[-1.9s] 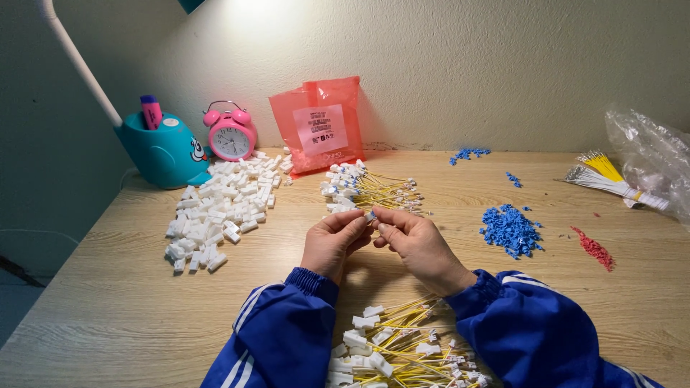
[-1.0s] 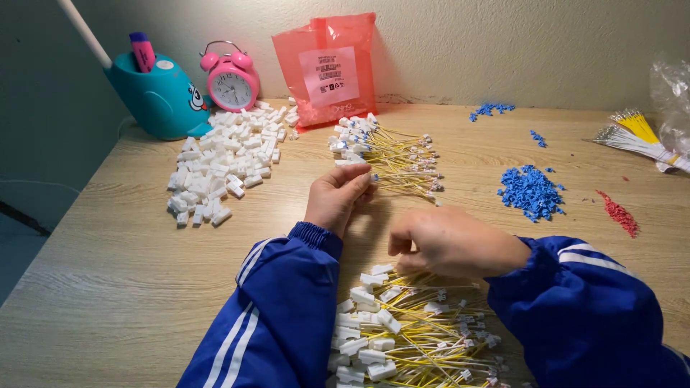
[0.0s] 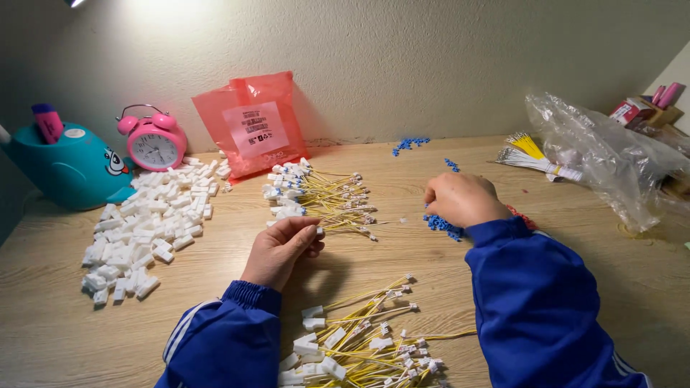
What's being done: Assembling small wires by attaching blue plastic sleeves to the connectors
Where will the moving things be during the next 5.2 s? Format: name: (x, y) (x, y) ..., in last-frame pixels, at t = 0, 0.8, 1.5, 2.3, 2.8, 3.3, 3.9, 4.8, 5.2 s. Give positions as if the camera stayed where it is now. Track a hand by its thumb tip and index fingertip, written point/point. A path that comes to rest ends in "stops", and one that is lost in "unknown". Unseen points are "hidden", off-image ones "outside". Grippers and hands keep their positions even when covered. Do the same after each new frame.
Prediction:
yellow wire with white connectors: (357, 225) (355, 224) (356, 223) (357, 224) (346, 216) (345, 213) (324, 225) stops
small blue plastic sleeve: hidden hidden (415, 217) (376, 207) (346, 199) (322, 221) (320, 222) stops
right hand: (428, 206)/(429, 207) (424, 207)/(433, 219) (421, 219)/(423, 223) (410, 206)/(414, 209) (353, 206)/(346, 197) (323, 224)/(323, 218) (320, 230)/(316, 226) (326, 231)/(314, 210) (328, 253)/(317, 236)

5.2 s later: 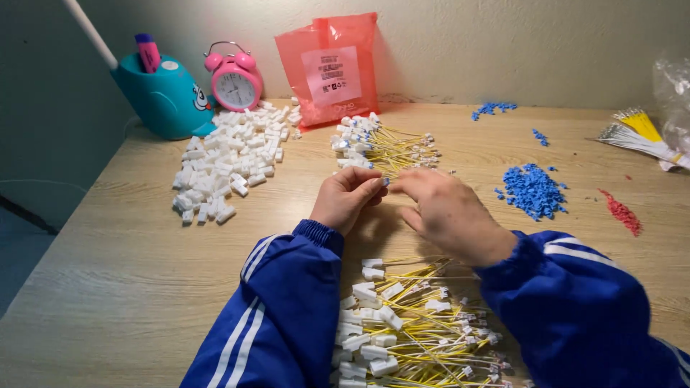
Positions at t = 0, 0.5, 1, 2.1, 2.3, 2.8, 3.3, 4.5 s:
yellow wire with white connectors: (406, 261) (394, 198) (437, 187) (408, 169) (418, 162) (401, 174) (415, 169) (392, 183)
yellow wire with white connectors: (409, 275) (409, 275) (409, 275) (409, 275) (409, 275) (409, 275) (409, 275) (385, 265)
small blue plastic sleeve: hidden hidden hidden (419, 154) (398, 171) (395, 172) (391, 173) hidden
left hand: (380, 181)/(380, 174) (372, 168)/(380, 169) (392, 184)/(396, 176) (382, 174)/(378, 165) (386, 177)/(381, 166) (388, 182)/(383, 169) (382, 178)/(378, 167) (371, 172)/(370, 158)
right hand: (395, 209)/(387, 189) (398, 203)/(404, 206) (510, 165)/(503, 164) (417, 163)/(416, 152) (400, 171)/(400, 167) (392, 173)/(395, 174) (399, 169)/(388, 174) (386, 268)/(398, 265)

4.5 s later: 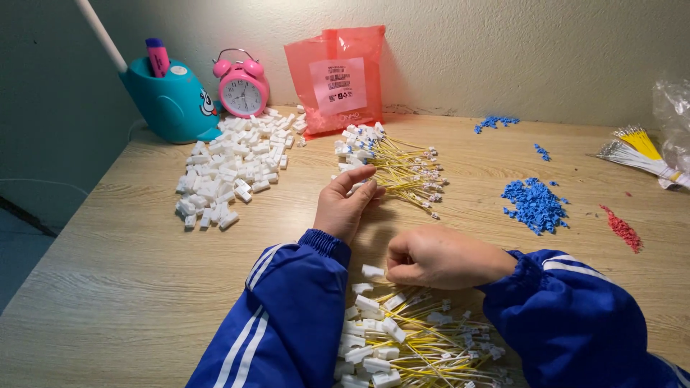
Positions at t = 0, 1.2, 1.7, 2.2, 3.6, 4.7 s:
yellow wire with white connectors: (386, 275) (417, 201) (419, 202) (420, 201) (410, 197) (397, 184)
small blue plastic sleeve: hidden hidden (480, 205) hidden (423, 185) (401, 181)
left hand: (374, 181)/(373, 168) (384, 187)/(383, 184) (385, 188)/(384, 183) stops
right hand: (388, 279)/(400, 276) (512, 199)/(508, 211) (511, 185)/(496, 192) (477, 201)/(476, 206) (425, 188)/(419, 180) (399, 185)/(403, 182)

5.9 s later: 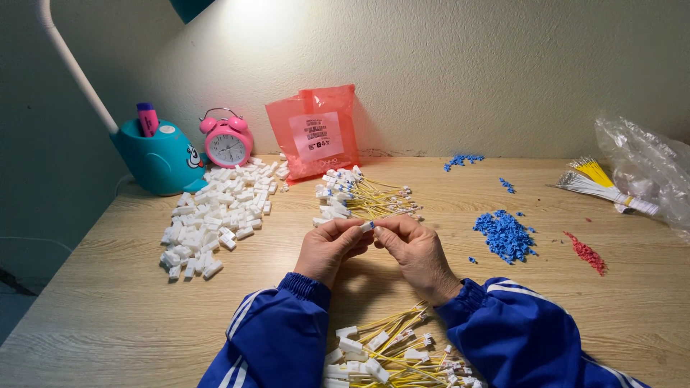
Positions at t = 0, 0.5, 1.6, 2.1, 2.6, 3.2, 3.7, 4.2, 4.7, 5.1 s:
yellow wire with white connectors: (387, 318) (387, 318) (393, 254) (394, 255) (400, 235) (394, 213) (393, 207) (394, 215) (395, 221) (370, 228)
small blue plastic sleeve: (472, 260) (472, 260) (472, 260) (472, 260) (436, 242) (389, 219) (379, 222) (377, 224) (370, 225) (362, 225)
right hand: (374, 228)/(373, 221) (369, 236)/(362, 225) (410, 284)/(394, 262) (447, 212)/(441, 198) (463, 265)/(474, 263) (390, 220)/(390, 218) (380, 218)/(381, 218) (382, 219)/(375, 223) (376, 227)/(370, 223) (371, 237)/(364, 224)

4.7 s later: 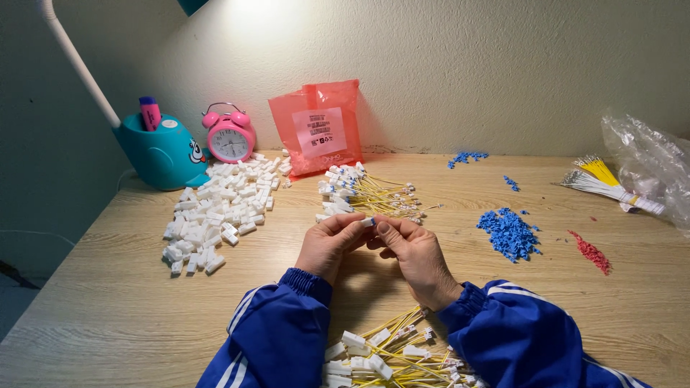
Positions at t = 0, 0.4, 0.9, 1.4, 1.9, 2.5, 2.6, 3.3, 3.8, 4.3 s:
yellow wire with white connectors: (398, 217) (372, 223) (387, 233) hidden hidden hidden hidden hidden hidden hidden
yellow wire with white connectors: hidden hidden hidden (368, 334) (357, 303) (383, 236) (386, 236) (409, 226) stops
small blue plastic sleeve: (372, 221) (365, 220) (356, 220) hidden hidden hidden hidden hidden hidden hidden
left hand: (368, 224)/(365, 212) (363, 222)/(360, 212) (351, 217)/(348, 202) (356, 219)/(359, 207) (357, 218)/(361, 209) (371, 235)/(373, 225) (371, 235)/(373, 227) (363, 226)/(364, 218) stops
right hand: (379, 223)/(372, 219) (373, 233)/(366, 220) (361, 330)/(368, 327) (364, 326)/(379, 323) (357, 310)/(369, 311) (388, 237)/(388, 240) (393, 234)/(390, 239) (469, 213)/(466, 217) (480, 232)/(480, 236) (461, 210)/(460, 209)

